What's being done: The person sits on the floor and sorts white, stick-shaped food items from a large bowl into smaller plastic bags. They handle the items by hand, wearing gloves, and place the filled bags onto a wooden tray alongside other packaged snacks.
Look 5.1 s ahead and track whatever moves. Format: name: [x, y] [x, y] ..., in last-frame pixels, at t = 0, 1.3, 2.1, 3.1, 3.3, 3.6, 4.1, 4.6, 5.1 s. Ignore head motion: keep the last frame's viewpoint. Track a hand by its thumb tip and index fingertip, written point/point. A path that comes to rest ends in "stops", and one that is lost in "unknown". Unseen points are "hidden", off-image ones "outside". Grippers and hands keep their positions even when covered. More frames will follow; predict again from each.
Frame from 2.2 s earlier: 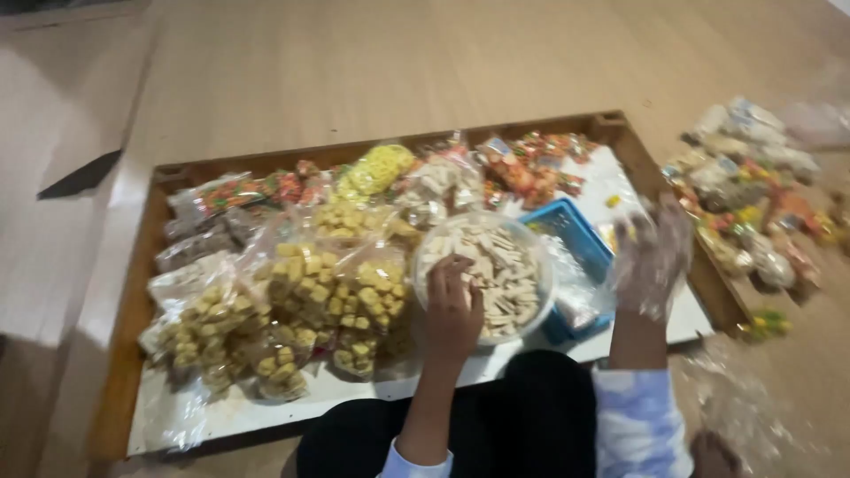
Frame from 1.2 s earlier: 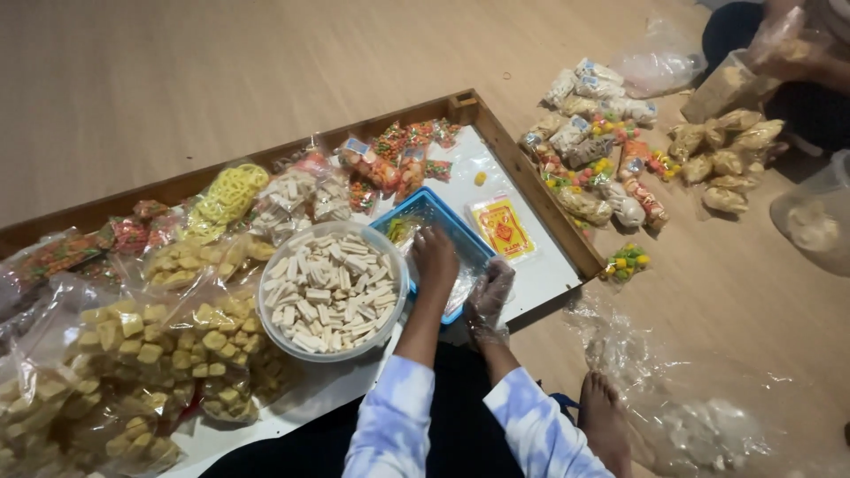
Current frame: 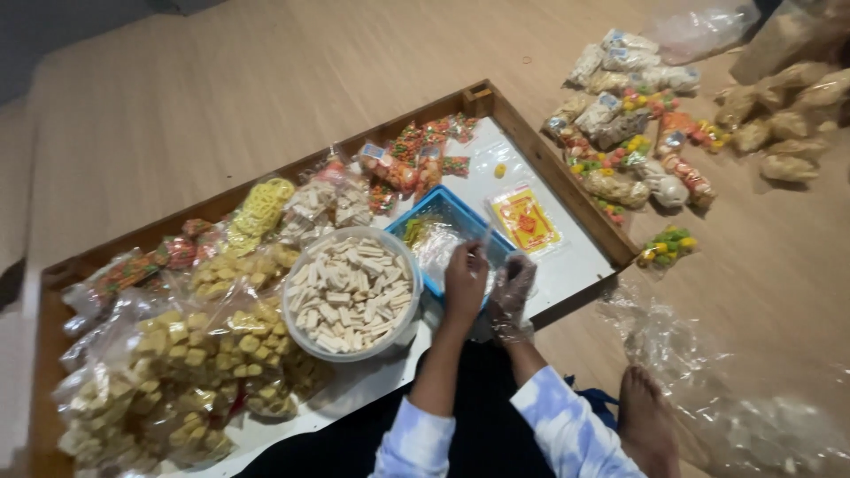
small clear zip bag: [483, 252] [325, 364] [338, 352] [330, 337] [335, 335] [330, 326] [334, 369] [315, 354] [307, 351]
left hand: [482, 258]/[481, 244] [316, 374]/[326, 353] [335, 355]/[335, 357] [310, 362]/[292, 334] [308, 358]/[310, 342] [308, 363]/[287, 324] [377, 386]/[320, 327] [362, 379]/[290, 322] [339, 360]/[291, 324]
right hand: [506, 267]/[514, 257] [311, 359]/[323, 359] [329, 340]/[336, 339] [374, 325]/[363, 296] [368, 311]/[355, 293] [363, 306]/[355, 287] [320, 362]/[314, 347] [304, 306]/[314, 282] [302, 321]/[310, 304]

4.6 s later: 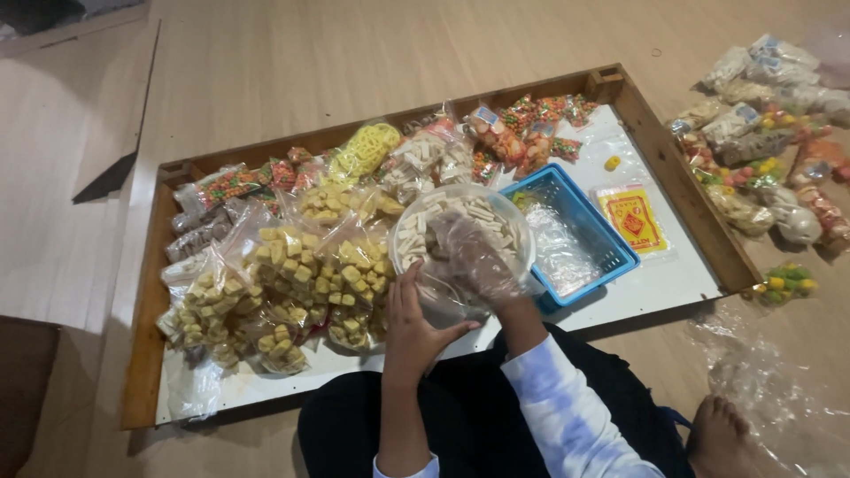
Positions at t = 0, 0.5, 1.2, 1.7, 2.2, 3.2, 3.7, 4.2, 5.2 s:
small clear zip bag: [441, 297] [433, 293] [447, 277] [450, 278] [453, 278] [407, 278] [439, 266] stops
handful of white snack sticks: hidden [440, 248] [475, 256] [464, 260] [467, 261] hidden hidden hidden hidden
left hand: [484, 334]/[421, 262] [465, 309]/[420, 264] [466, 291]/[431, 244] [469, 298]/[435, 242] [475, 304]/[440, 239] [436, 279]/[363, 249] [464, 284]/[426, 232] [459, 284]/[417, 233] [456, 279]/[415, 237]
right hand: [432, 250]/[441, 229] [428, 264]/[433, 250] [450, 259]/[449, 255] [469, 251]/[452, 244] [450, 266]/[455, 252] [459, 282]/[458, 265] [452, 238]/[451, 231] [472, 287]/[473, 268] [453, 278]/[464, 270]

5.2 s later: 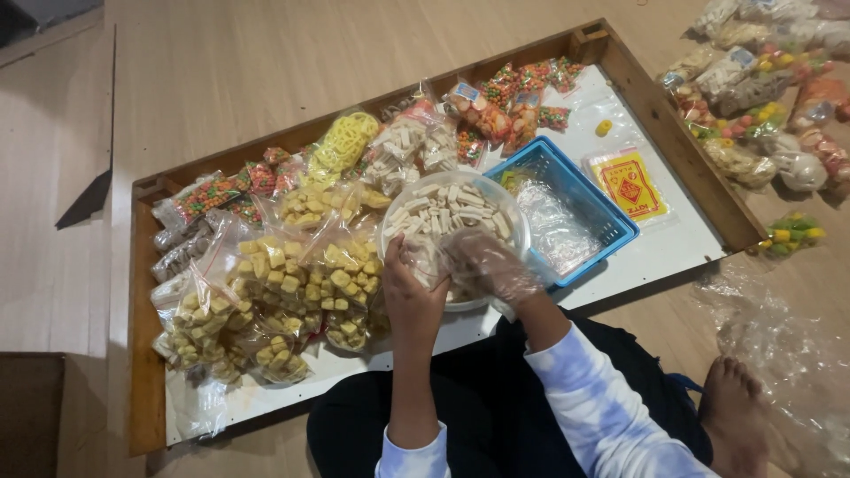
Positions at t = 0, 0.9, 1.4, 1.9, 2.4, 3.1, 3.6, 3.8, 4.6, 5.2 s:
small clear zip bag: [424, 262] [428, 262] [427, 266] [444, 260] [468, 243] [459, 246] [430, 273] [395, 295] [416, 276] [418, 272]
left hand: [449, 273]/[400, 233] [452, 281]/[406, 238] [463, 281]/[396, 246] [478, 289]/[410, 255] [483, 294]/[410, 244] [481, 294]/[417, 246] [421, 262]/[434, 248] [425, 293]/[347, 268] [441, 285]/[395, 240] [443, 284]/[393, 236]
right hand: [447, 269]/[457, 259] [451, 265]/[444, 259] [449, 258]/[436, 243] [464, 258]/[465, 249] [497, 242]/[495, 248] [484, 233]/[488, 236] [463, 270]/[457, 257] [452, 245]/[454, 223] [426, 279]/[429, 245] [430, 270]/[428, 242]

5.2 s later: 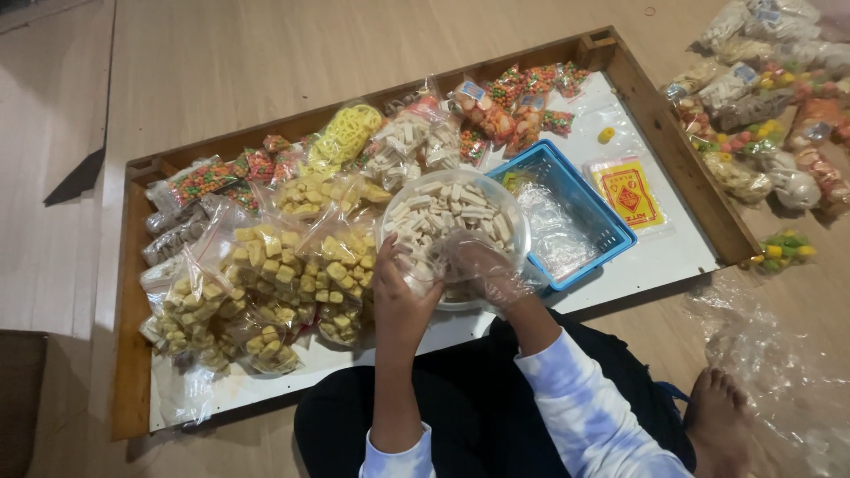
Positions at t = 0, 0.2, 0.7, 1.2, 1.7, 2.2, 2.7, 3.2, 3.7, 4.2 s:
small clear zip bag: [417, 270] [418, 269] [418, 269] [416, 269] [412, 270] [418, 278] [410, 278] [377, 304] [399, 285] [420, 265]
left hand: [441, 283]/[393, 232] [443, 284]/[394, 233] [440, 286]/[395, 237] [439, 288]/[395, 236] [442, 286]/[393, 235] [446, 292]/[387, 244] [458, 298]/[398, 256] [408, 297]/[346, 269] [422, 302]/[369, 261] [438, 281]/[396, 238]
right hand: [428, 269]/[427, 240] [433, 256]/[433, 230] [426, 251]/[429, 238] [424, 247]/[414, 254] [433, 267]/[423, 266] [435, 271]/[436, 268] [481, 284]/[494, 284] [445, 281]/[443, 252] [442, 268]/[436, 253] [441, 242]/[426, 205]

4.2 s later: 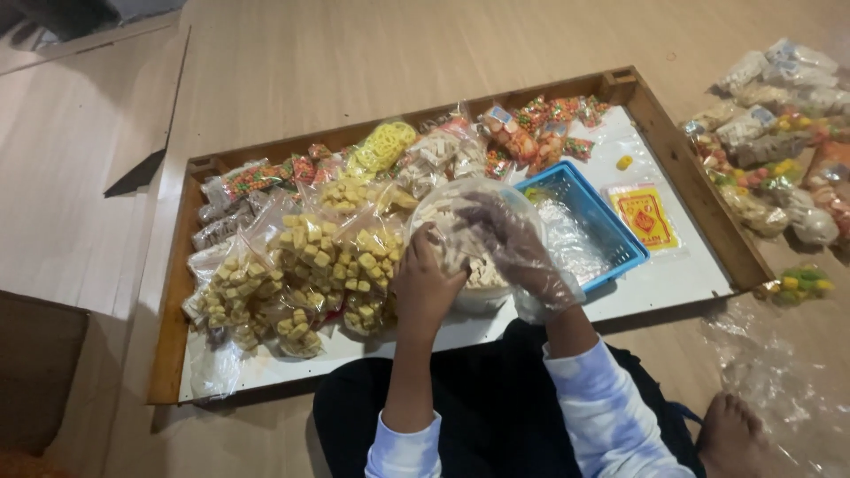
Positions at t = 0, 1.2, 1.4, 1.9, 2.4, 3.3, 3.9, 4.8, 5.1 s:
small clear zip bag: [449, 251] [421, 282] [423, 271] [473, 251] [489, 262] [479, 251] [426, 261] [441, 253] [450, 239]
left hand: [464, 266]/[430, 226] [450, 282]/[412, 237] [450, 274]/[408, 234] [484, 268]/[422, 227] [476, 256]/[443, 221] [504, 287]/[448, 238] [449, 257]/[400, 235] [470, 254]/[414, 236] [492, 254]/[440, 224]
right hand: [471, 227]/[460, 194] [482, 270]/[490, 258] [475, 265]/[483, 253] [494, 250]/[489, 233] [512, 240]/[511, 232] [506, 216]/[495, 225] [481, 285]/[486, 261] [483, 212]/[492, 198] [468, 216]/[477, 198]

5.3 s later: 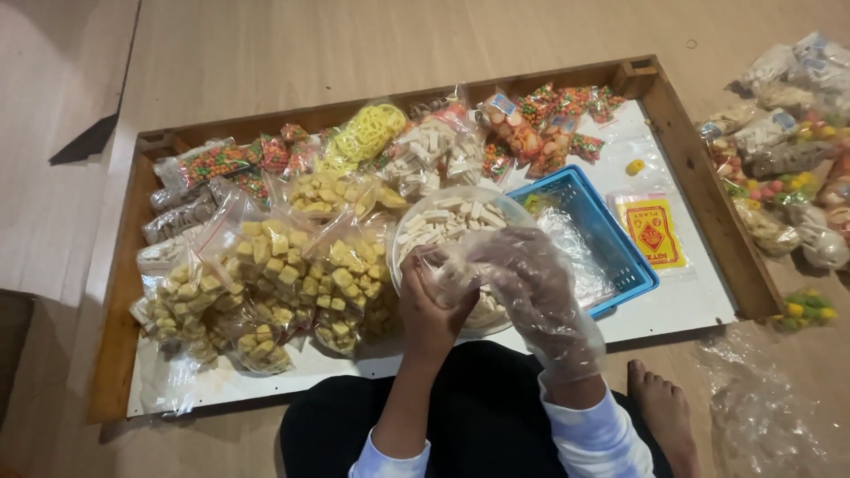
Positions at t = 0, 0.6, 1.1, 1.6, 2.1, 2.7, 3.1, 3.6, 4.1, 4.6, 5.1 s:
small clear zip bag: [445, 275] [485, 293] [461, 287] [466, 285] [470, 309] [476, 265] [467, 245] [475, 246] [472, 247] [476, 246] [473, 252]
left hand: [487, 283]/[427, 250] [452, 284]/[464, 269] [438, 280]/[435, 273] [438, 280]/[436, 275] [441, 284]/[442, 285] [441, 267]/[439, 256] [438, 246]/[438, 240] [445, 240]/[447, 233] [437, 249]/[439, 243] outside/[618, 476] outside
right hand: [477, 276]/[474, 263] [496, 282]/[498, 272] [518, 266]/[515, 264] [546, 235]/[544, 229] [507, 275]/[511, 271] [530, 231]/[524, 217] [511, 222]/[498, 214] [511, 230]/[506, 224] [504, 226]/[494, 227] [503, 227]/[502, 222] [500, 243]/[493, 223]

